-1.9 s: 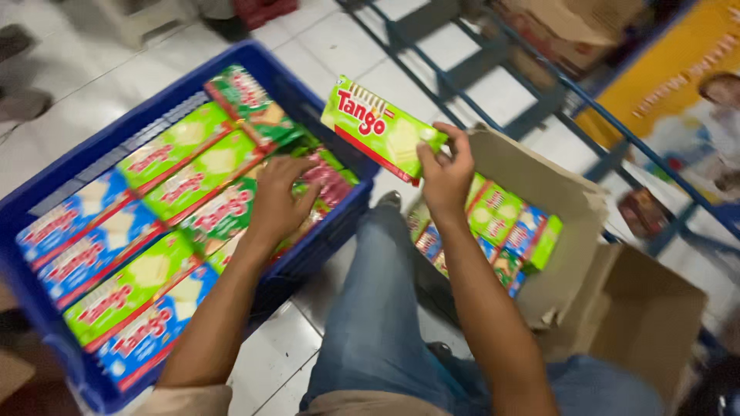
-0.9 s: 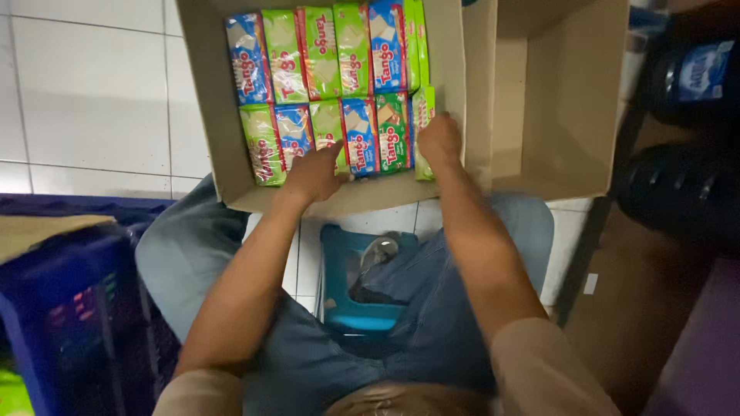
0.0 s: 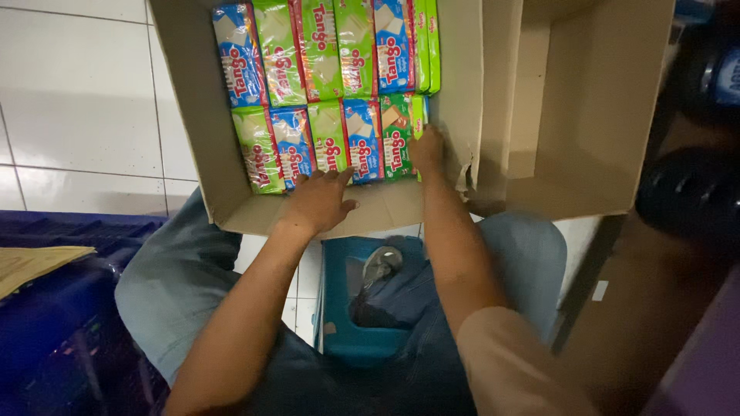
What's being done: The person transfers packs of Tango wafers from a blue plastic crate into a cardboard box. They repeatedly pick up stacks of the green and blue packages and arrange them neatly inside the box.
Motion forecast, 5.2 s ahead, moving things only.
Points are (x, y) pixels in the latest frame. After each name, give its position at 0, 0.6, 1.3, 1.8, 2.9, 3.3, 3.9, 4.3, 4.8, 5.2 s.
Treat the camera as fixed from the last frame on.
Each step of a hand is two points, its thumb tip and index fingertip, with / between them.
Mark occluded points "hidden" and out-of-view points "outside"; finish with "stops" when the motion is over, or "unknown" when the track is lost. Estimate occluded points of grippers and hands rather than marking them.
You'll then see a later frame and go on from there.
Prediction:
light green Tango wafer pack: (419, 129) (411, 107) (374, 89) (381, 107) hidden hidden (435, 123) stops
light green Tango wafer pack: hidden hidden hidden hidden hidden hidden outside outside (347, 215) (456, 113)
left hand: (353, 202)/(351, 170) (333, 209)/(328, 174) (297, 218)/(287, 186) (305, 212)/(296, 174) (17, 361)/outside (19, 362)/outside (30, 356)/outside (68, 335)/outside (354, 262)/(377, 248) (347, 164)/(373, 131)
right hand: (409, 142)/(419, 135) (396, 127)/(409, 116) (355, 121)/(363, 104) (366, 112)/(363, 109) (115, 241)/(109, 227) (69, 260)/(81, 248) outside outside (387, 194)/(371, 161) (454, 106)/(466, 94)

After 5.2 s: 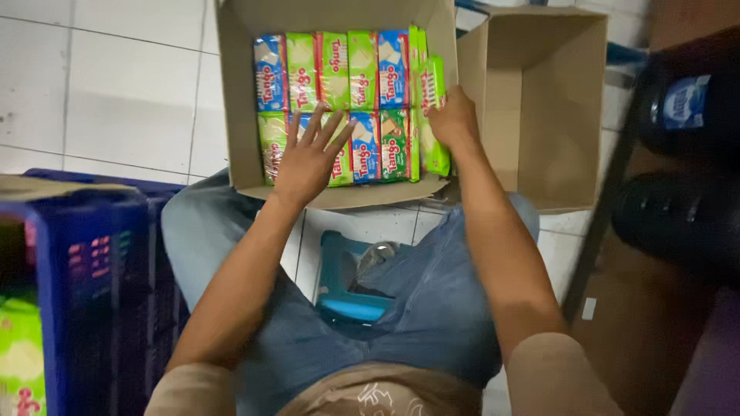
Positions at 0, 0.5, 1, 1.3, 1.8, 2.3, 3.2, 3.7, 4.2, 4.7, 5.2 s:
light green Tango wafer pack: (434, 118) (430, 127) (427, 122) (425, 118) (426, 116) (426, 118) (425, 121) (422, 124) (423, 128) (426, 135) (426, 135)
left hand: (328, 158)/(354, 124) (336, 182)/(340, 151) (338, 179)/(342, 156) (338, 179)/(343, 155) (341, 176)/(345, 154) (340, 176)/(344, 153) (341, 175)/(345, 152) (340, 178)/(344, 154) (347, 178)/(349, 156) stops
right hand: (431, 111)/(443, 101) (433, 125)/(438, 123) (428, 122)/(430, 126) (428, 119)/(429, 122) (420, 118)/(428, 122) (429, 119)/(430, 124) (423, 123)/(427, 128) (424, 125)/(426, 127) (392, 159)/(419, 146) (393, 152)/(412, 124) (406, 150)/(408, 130)

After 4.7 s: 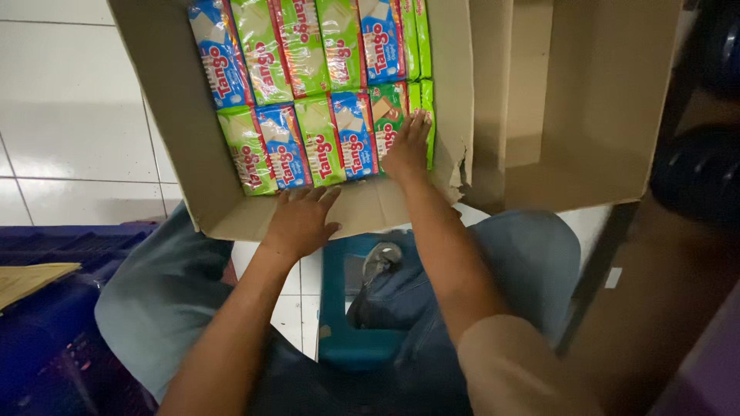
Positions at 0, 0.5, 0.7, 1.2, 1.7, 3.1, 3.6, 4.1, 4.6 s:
left hand: (337, 226)/(338, 190) (335, 226)/(337, 192) (337, 227)/(337, 192) (339, 228)/(340, 194) (333, 238)/(338, 226) outside outside outside outside
right hand: (391, 156)/(412, 117) (407, 151)/(407, 123) (395, 157)/(398, 144) (398, 175)/(408, 169) (366, 167)/(369, 164) outside outside outside unknown

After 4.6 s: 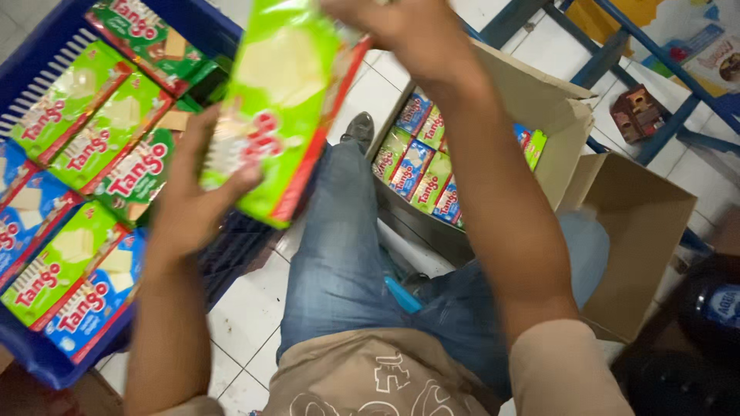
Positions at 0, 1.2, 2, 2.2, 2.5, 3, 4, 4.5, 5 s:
stack of light green Tango wafer packs: (283, 104) (428, 106) (423, 99) stops
stack of dark green Tango wafer packs: (141, 168) (141, 168) (141, 168) (141, 168) (141, 168) (141, 168) (197, 148) (199, 138) (286, 66)
left hand: (258, 171)/(229, 112) (405, 110)/(403, 95) (402, 103)/(400, 86) (401, 102)/(401, 88) (398, 87)/(398, 75) (238, 122)/(234, 101) (218, 174)/(173, 137) (216, 170)/(179, 125) (302, 125)/(256, 55)
right hand: (326, 6)/(342, 7) (434, 103)/(440, 106) (427, 96)/(445, 80) (430, 101)/(447, 92) (433, 101)/(432, 97) (263, 84)/(257, 76) (272, 114)/(270, 114) outside (466, 357)/(450, 350)

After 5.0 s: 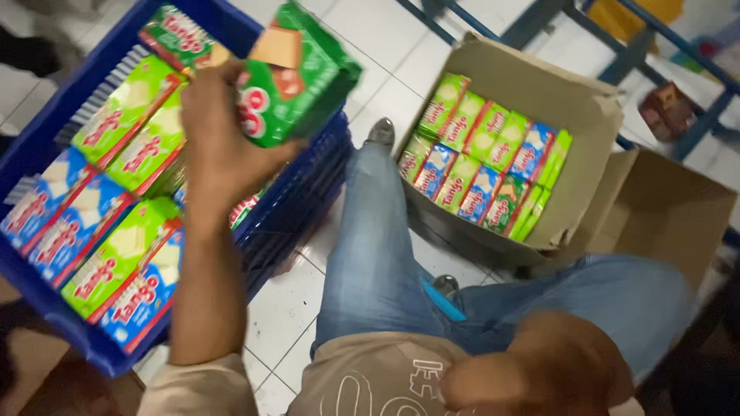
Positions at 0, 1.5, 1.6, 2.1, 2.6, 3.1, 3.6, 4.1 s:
stack of dark green Tango wafer packs: (283, 83) (409, 155) (410, 156) (406, 160) (419, 154) (458, 141) (468, 138) (463, 102)
left hand: (303, 144)/(249, 73) (409, 149)/(402, 144) (411, 147)/(403, 141) (417, 165)/(411, 142) (426, 166)/(418, 134) (463, 152)/(452, 129) (439, 123)/(447, 113) (428, 119)/(439, 99)
right hand: (498, 407)/(477, 395) (437, 199)/(440, 199) (438, 198)/(440, 199) (436, 199)/(436, 198) (433, 200)/(435, 200) (465, 141)/(471, 141) (480, 138)/(489, 140) (466, 106)/(478, 98)

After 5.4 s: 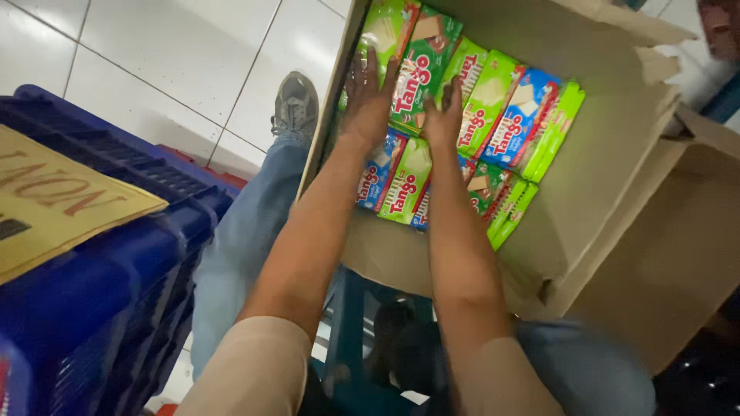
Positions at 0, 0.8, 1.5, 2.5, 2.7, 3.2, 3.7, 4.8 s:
stack of light green Tango wafer packs: (382, 49) (363, 66) stops
stack of dark green Tango wafer packs: hidden outside outside hidden outside (485, 109) (466, 83) (417, 243)
left hand: (365, 111)/(390, 55) outside outside outside outside (149, 359)/(132, 311) (147, 341)/(146, 308) outside
right hand: (426, 92)/(458, 70) outside outside unknown

